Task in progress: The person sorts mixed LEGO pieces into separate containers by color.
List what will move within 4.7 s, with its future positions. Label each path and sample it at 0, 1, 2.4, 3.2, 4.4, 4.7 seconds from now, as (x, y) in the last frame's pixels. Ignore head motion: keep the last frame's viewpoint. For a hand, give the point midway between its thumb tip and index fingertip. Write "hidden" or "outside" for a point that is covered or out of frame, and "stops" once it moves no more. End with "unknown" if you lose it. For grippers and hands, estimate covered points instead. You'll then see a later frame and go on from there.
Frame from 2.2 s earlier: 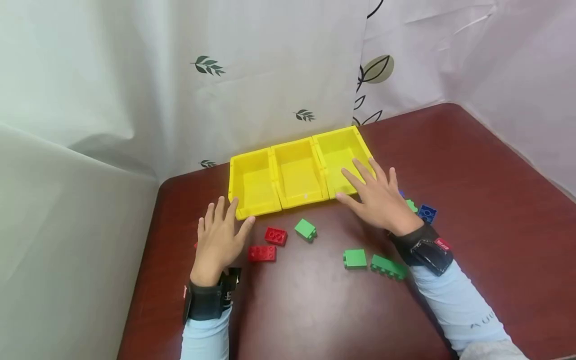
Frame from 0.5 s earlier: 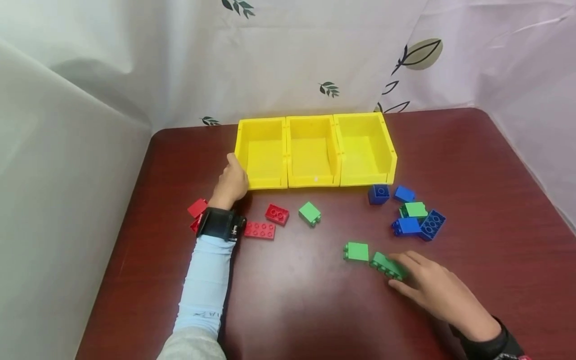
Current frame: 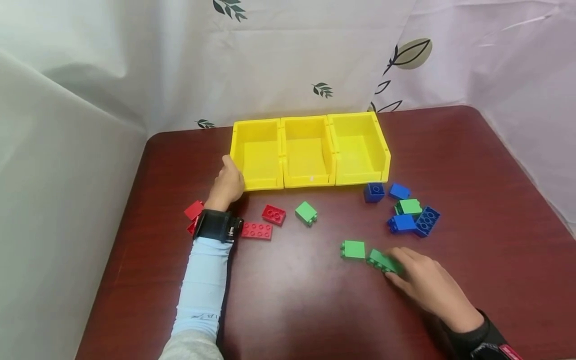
long green brick: (384, 262) (354, 137) (343, 143) stops
small green brick: (353, 250) (353, 250) (353, 250) (351, 250) (371, 190) (365, 156)
right hand: (390, 270) (363, 140) (348, 133) (346, 246) (373, 193) (366, 157)

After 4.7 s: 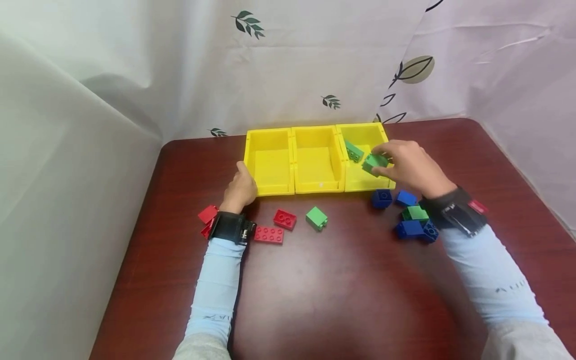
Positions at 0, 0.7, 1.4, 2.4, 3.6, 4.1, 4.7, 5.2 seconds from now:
small green brick: (374, 163) (355, 158) stops
small green brick: (316, 218) (316, 218) (316, 218) (314, 222) (315, 217) (359, 172) (368, 161) (366, 164)
right hand: (376, 164) (354, 156) (355, 157) (311, 228) (314, 223) (356, 172) (376, 160) (374, 165)

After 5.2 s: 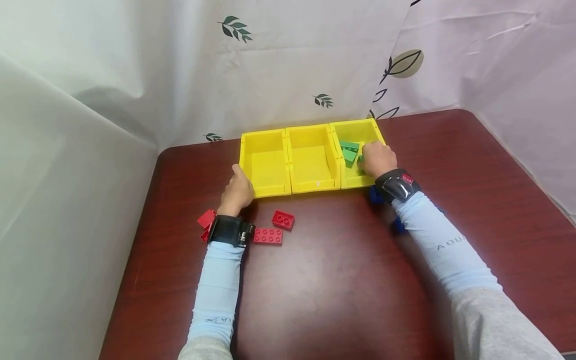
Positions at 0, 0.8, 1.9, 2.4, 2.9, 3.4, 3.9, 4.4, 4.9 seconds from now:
small green brick: (413, 207) (413, 207) (411, 206) (411, 187) (368, 140) (353, 147) stops
right hand: (369, 161) (385, 151) (413, 208) (412, 189) (368, 141) (357, 144) (356, 143) (355, 145) (370, 172)

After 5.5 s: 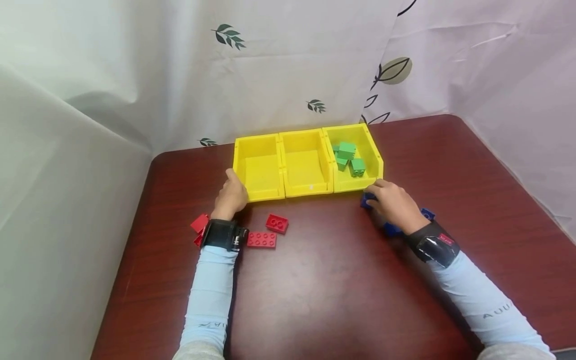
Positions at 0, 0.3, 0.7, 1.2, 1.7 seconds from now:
dark blue square brick: (368, 201) (367, 200) (345, 181) (297, 146) (295, 159)
right hand: (369, 197) (369, 197) (343, 183) (297, 144) (297, 152)

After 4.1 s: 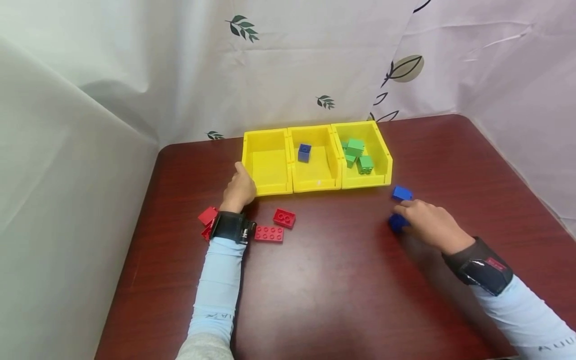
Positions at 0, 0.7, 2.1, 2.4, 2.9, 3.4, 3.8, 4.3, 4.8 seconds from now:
blue square brick: (399, 221) (317, 158) (303, 168) (307, 170) stops
small blue brick: (402, 194) (402, 194) (402, 194) (402, 194) (402, 194) (401, 193) (401, 193) (362, 174) (305, 148)
right hand: (402, 223) (317, 160) (307, 164) (319, 157) (396, 181) (405, 197) (406, 198) (365, 181) (307, 151)

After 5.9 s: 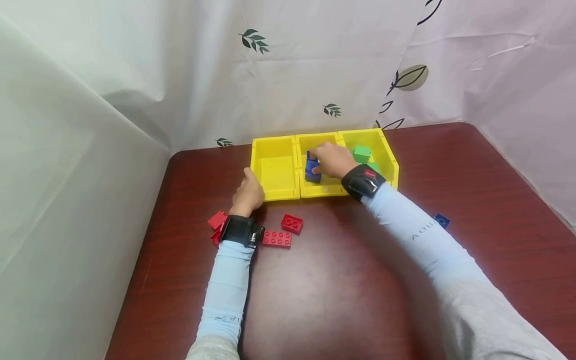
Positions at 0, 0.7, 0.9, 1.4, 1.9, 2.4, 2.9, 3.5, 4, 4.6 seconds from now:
dark blue rectangular brick: (441, 221) (441, 221) (439, 227) (443, 223) (429, 212) (337, 157) hidden hidden hidden (328, 170)
right hand: (315, 167) (414, 203) (430, 219) (437, 226) (427, 214) (339, 162) (323, 156) (323, 163) (317, 177) (292, 230)

